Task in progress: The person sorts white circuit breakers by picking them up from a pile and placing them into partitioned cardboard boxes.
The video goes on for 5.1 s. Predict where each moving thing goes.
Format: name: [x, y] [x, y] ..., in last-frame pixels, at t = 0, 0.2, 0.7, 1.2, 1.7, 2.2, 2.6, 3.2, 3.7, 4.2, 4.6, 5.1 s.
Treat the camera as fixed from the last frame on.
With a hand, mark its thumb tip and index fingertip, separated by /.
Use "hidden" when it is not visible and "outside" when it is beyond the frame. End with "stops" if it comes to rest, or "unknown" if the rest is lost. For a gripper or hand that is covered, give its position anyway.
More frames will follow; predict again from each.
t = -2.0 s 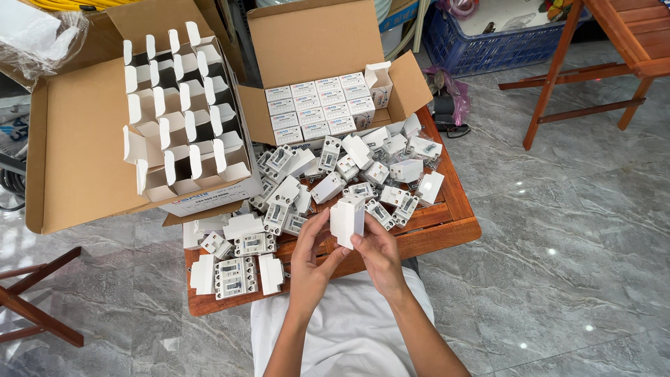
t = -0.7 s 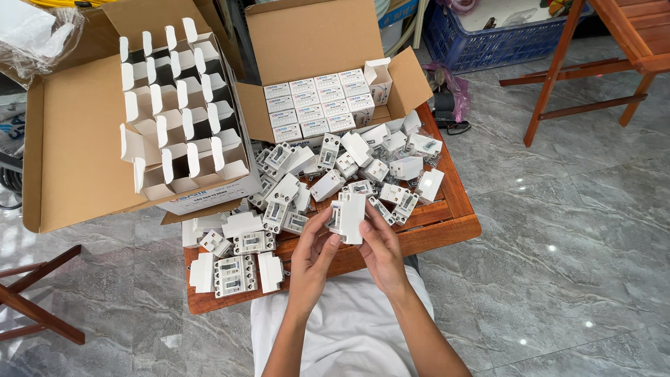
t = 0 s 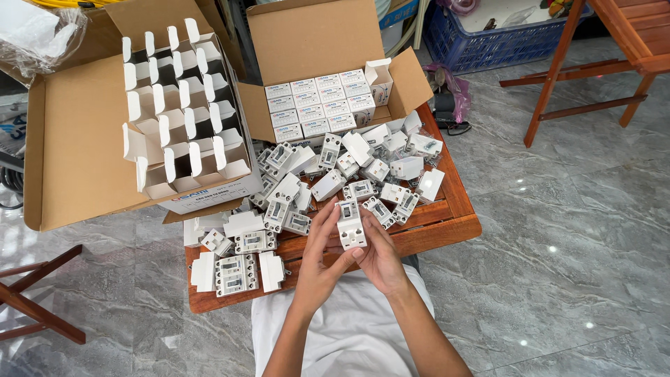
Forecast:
white circuit breaker: [351, 224] [348, 225] [344, 225] [350, 222] [353, 228] [352, 232] [348, 224] [404, 217] [417, 221] [408, 228] [389, 239] [338, 240]
small white product box: [379, 83] [379, 83] [379, 83] [379, 83] [379, 83] [379, 83] [379, 83] [379, 83] [382, 77] [383, 67] [313, 221] [329, 247]
left hand: [358, 250]/[341, 207] [355, 248]/[335, 206] [351, 246]/[331, 204] [354, 249]/[339, 210] [357, 252]/[343, 216] [354, 251]/[344, 219] [352, 244]/[340, 213] [388, 133]/[383, 117] [398, 82]/[374, 77] [379, 66]/[373, 50] [320, 226]/[308, 200] [355, 259]/[333, 224]
right hand: [366, 220]/[356, 207] [364, 220]/[354, 204] [360, 220]/[344, 209] [364, 220]/[346, 207] [368, 221]/[355, 210] [363, 224]/[352, 216] [357, 233]/[350, 206] [405, 223]/[403, 202] [415, 231]/[416, 207] [405, 237]/[402, 216] [393, 249]/[388, 222] [336, 254]/[343, 227]

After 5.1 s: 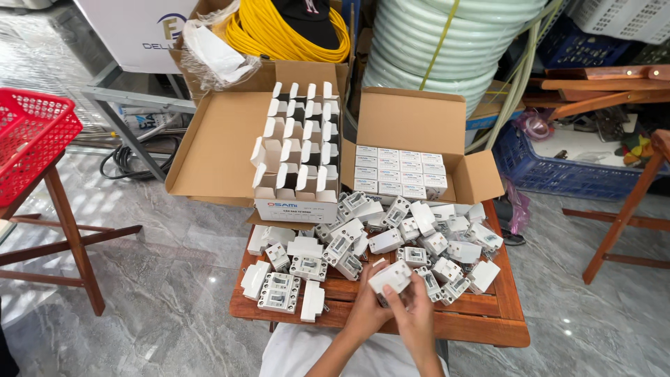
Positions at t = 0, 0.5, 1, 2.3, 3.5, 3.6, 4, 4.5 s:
white circuit breaker: [390, 279] [399, 279] [391, 277] [378, 283] [381, 281] stops
left hand: [398, 305]/[388, 264] [402, 302]/[389, 267] [396, 300]/[387, 267] [400, 299]/[366, 265] [401, 300]/[371, 262] stops
right hand: [386, 289]/[398, 269] [396, 287]/[404, 262] [386, 290]/[394, 269] [495, 241]/[498, 232] [410, 285]/[395, 280] [403, 285]/[393, 271] [400, 288]/[395, 289] [395, 295]/[396, 289]

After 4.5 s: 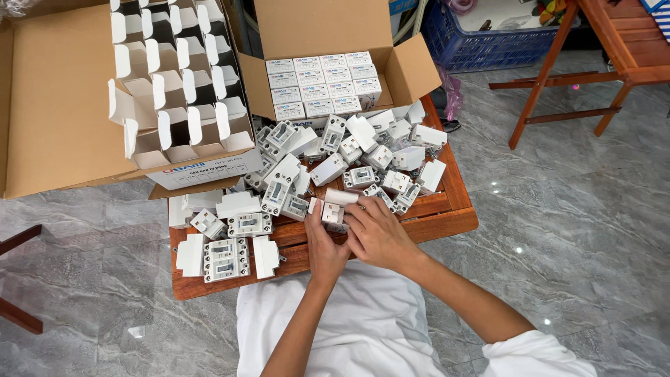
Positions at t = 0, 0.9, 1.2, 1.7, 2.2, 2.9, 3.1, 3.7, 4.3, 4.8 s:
small white product box: [336, 210] [341, 213] [341, 212] [337, 216] [336, 216] [338, 215] [340, 216] [417, 155] [390, 81] [374, 94]
left hand: [353, 228]/[317, 200] [352, 229]/[337, 214] [351, 229]/[334, 214] [350, 226]/[322, 210] [350, 227]/[322, 207] [349, 227]/[324, 208] [348, 234]/[323, 202] [376, 180]/[371, 146] [344, 103]/[344, 93] [345, 102]/[345, 91]
right hand: [348, 228]/[348, 222] [348, 236]/[349, 219] [351, 223]/[357, 204] [344, 223]/[344, 217] [345, 222]/[342, 217] [343, 228]/[338, 222] [346, 229]/[343, 214] [407, 173]/[413, 140] [384, 96]/[381, 72] [377, 101]/[379, 92]

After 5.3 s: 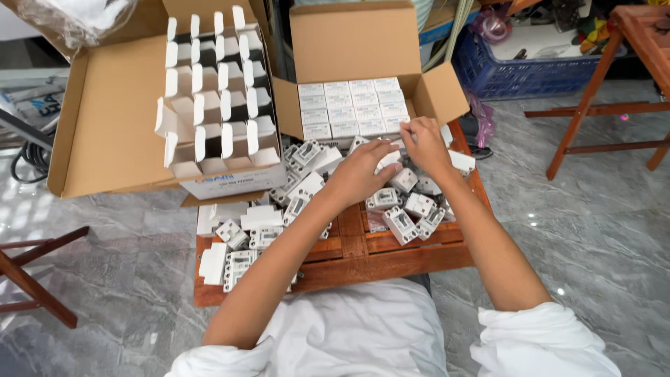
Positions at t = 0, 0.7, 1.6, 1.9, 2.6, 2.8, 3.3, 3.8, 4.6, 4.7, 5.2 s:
white circuit breaker: [400, 224] [398, 229] [353, 222] [353, 223] [349, 218] [349, 218] [348, 217] [355, 224] [345, 219] stops
left hand: [397, 167]/[399, 147] [351, 273]/[358, 261] [339, 214]/[352, 209] [341, 213]/[356, 211] [335, 211]/[349, 208] [335, 211]/[350, 206] [336, 206]/[355, 203] [342, 215]/[352, 209] [336, 211]/[351, 208] stops
right hand: [400, 131]/[403, 129] [398, 237]/[407, 227] [345, 241]/[356, 221] [351, 240]/[350, 234] [355, 230]/[360, 210] [355, 230]/[359, 211] [352, 231]/[358, 210] [355, 231]/[363, 209] [357, 226]/[356, 209] stops

